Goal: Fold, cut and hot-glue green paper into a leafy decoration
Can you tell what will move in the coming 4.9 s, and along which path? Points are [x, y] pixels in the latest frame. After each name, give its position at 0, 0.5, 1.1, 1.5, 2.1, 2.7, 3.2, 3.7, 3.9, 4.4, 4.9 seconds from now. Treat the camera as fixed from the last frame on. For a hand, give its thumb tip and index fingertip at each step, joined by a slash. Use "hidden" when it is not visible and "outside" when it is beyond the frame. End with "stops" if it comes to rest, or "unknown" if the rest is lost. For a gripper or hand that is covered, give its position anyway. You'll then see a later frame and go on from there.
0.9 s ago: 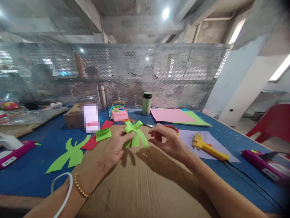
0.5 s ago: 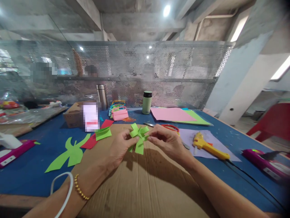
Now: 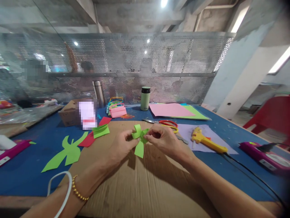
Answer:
right hand: [146, 137]/[150, 140] [147, 137]/[151, 141] [148, 138]/[151, 142] [148, 138]/[150, 138] [147, 137]/[148, 135] [148, 137]/[147, 139] [147, 138]/[146, 139] [143, 139]/[147, 138] [144, 138]/[147, 139] [147, 137]/[145, 139] [147, 136]/[144, 138]

